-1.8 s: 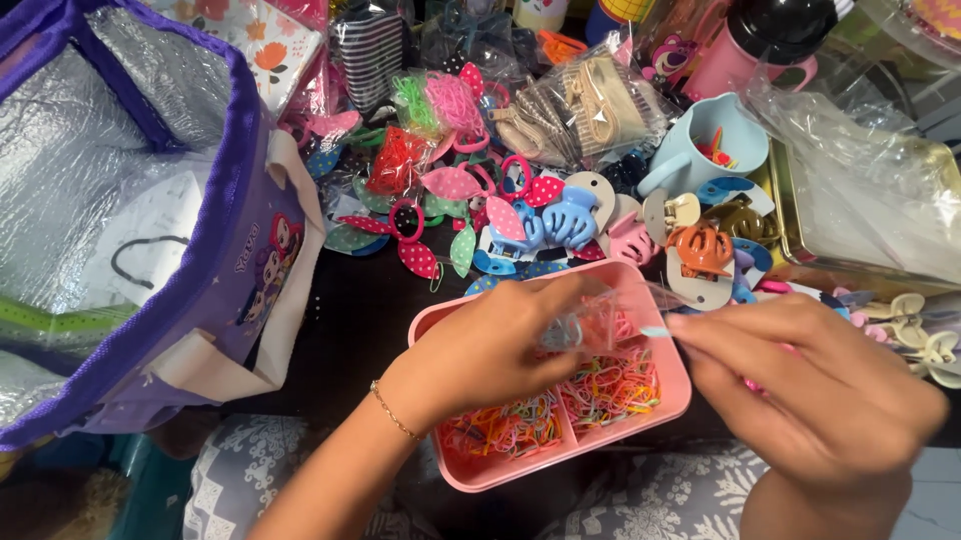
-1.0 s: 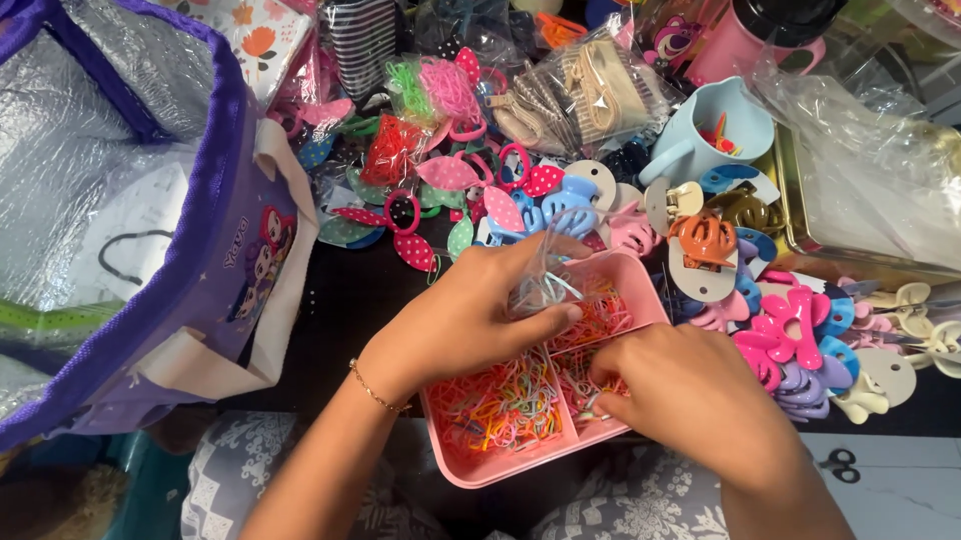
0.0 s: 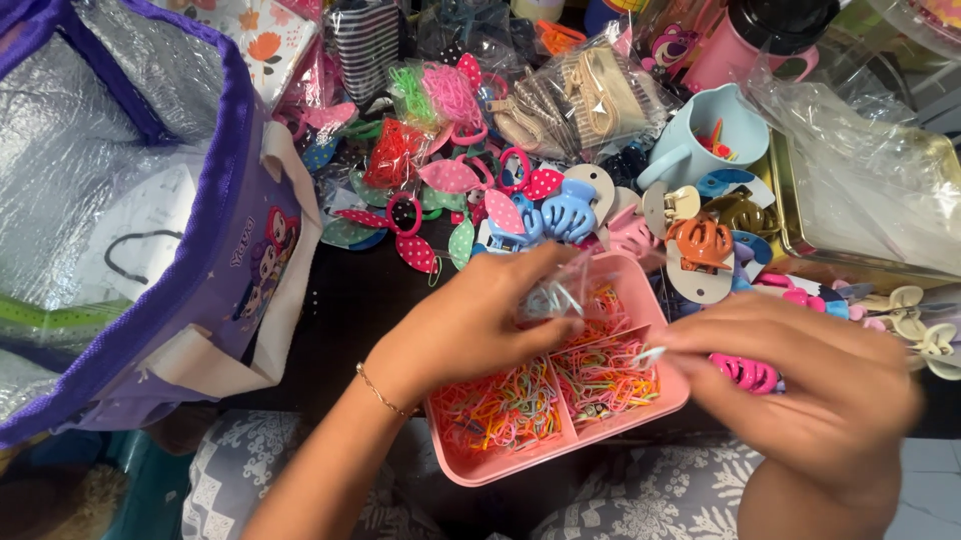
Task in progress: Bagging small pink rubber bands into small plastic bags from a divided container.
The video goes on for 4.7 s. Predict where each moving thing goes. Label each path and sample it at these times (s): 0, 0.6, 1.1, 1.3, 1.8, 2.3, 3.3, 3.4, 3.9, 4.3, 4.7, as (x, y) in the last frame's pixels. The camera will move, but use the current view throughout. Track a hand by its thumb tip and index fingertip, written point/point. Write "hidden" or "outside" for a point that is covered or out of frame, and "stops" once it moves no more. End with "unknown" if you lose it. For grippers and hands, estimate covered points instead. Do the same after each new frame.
small clear plastic bag of light blue rubber bands: (551, 295) (566, 294) (566, 295) (565, 294) (569, 308) (541, 270) (550, 236) (547, 234) (552, 239) (550, 236) (543, 241)
light blue rubber band: hidden hidden hidden (607, 381) (641, 296) hidden hidden hidden hidden hidden hidden
left hand: (574, 328)/(580, 268) (591, 326)/(614, 272) (591, 328)/(593, 297) (590, 328)/(595, 287) (580, 339)/(591, 283) (574, 286)/(592, 248) (557, 254)/(555, 216) (554, 250)/(553, 215) (554, 250)/(558, 223) (554, 263)/(557, 217) (559, 259)/(558, 221)
right hand: (664, 347)/(668, 331) (610, 399)/(603, 395) (605, 395)/(598, 398) (611, 381)/(613, 384) (662, 292)/(685, 269) (617, 302)/(615, 258) (567, 385)/(560, 383) (566, 400)/(553, 396) (541, 409)/(538, 390) (538, 400)/(534, 378) (542, 383)/(530, 367)

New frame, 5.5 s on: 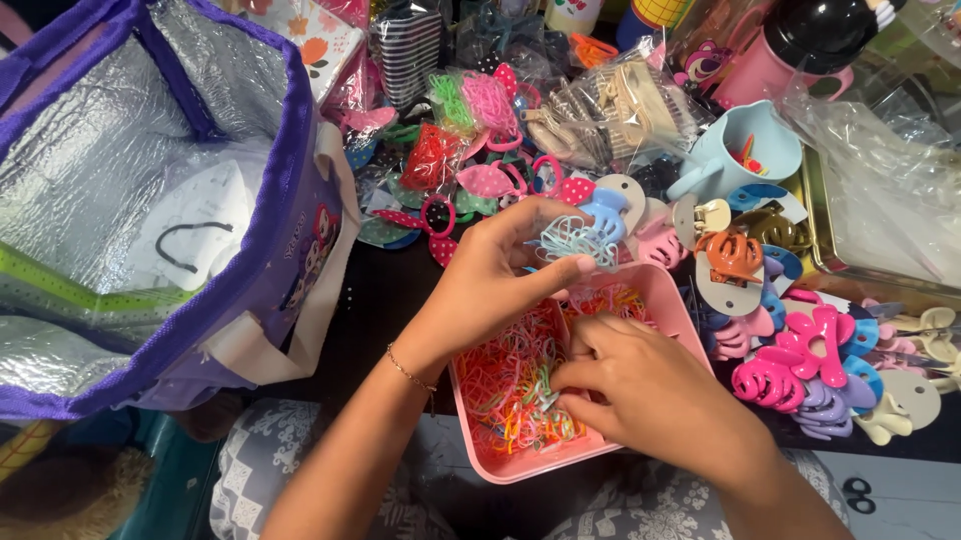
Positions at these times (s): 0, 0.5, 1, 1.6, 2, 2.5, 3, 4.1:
small clear plastic bag of light blue rubber bands: (575, 243) (579, 245) (590, 256) (606, 269) (605, 265) (616, 252) (594, 253) (594, 290)
light blue rubber band: (550, 399) (569, 380) (703, 260) (668, 258) hidden hidden hidden hidden
left hand: (589, 262)/(584, 227) (590, 268)/(584, 232) (594, 283)/(586, 253) (600, 291)/(602, 271) (587, 283)/(582, 253) (526, 320)/(505, 337) (546, 298)/(532, 302) (612, 315)/(550, 285)
right hand: (562, 397)/(564, 394) (584, 383)/(566, 369) (746, 257)/(735, 256) (690, 262)/(688, 250) (669, 319)/(698, 228) (623, 272)/(620, 253) (598, 283)/(604, 255) (589, 299)/(593, 279)

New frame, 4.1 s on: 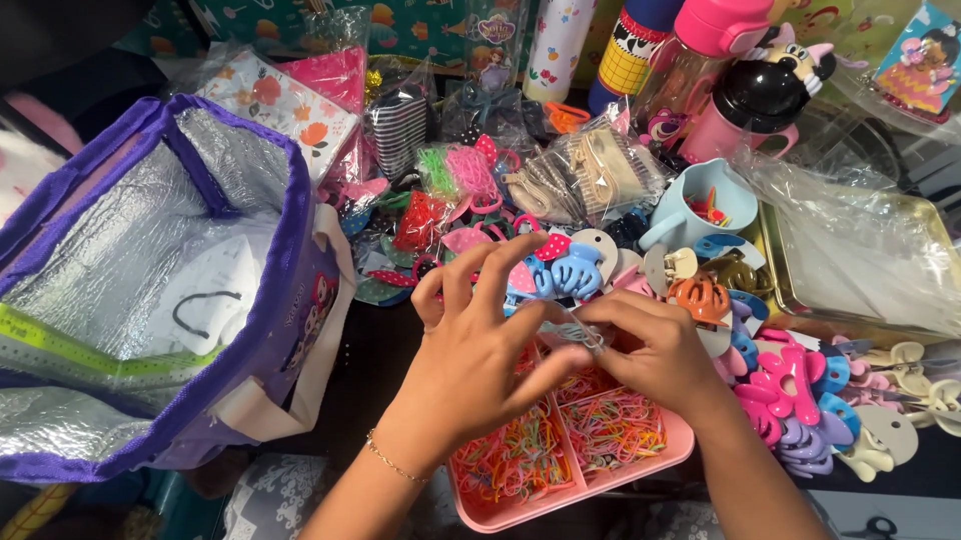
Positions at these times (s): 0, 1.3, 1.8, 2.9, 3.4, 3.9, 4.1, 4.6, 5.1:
small clear plastic bag of light blue rubber bands: (578, 334) (598, 295) (594, 299) stops
left hand: (590, 358)/(536, 333) (650, 417)/(653, 427) (622, 346)/(623, 334) (593, 337)/(579, 333) (604, 436)/(598, 444) (593, 404)/(584, 409) (609, 412)/(626, 400) (613, 429)/(607, 432) (609, 410)/(622, 397)
right hand: (577, 342)/(580, 323) (603, 308)/(614, 294) (596, 314)/(603, 298) stops

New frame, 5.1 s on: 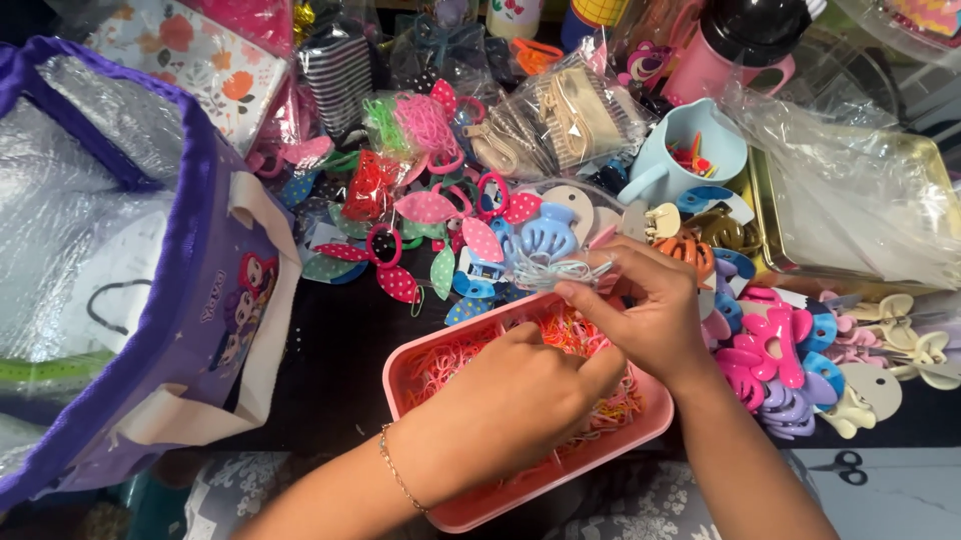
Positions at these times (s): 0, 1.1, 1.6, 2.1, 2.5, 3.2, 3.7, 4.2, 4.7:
left hand: (578, 390)/(592, 375) (525, 267)/(552, 233) (519, 248)/(516, 254) (601, 382)/(601, 389) (566, 406)/(558, 412) (578, 401)/(556, 409) (589, 383)/(580, 397) (585, 401)/(578, 391) (580, 393)/(574, 405)

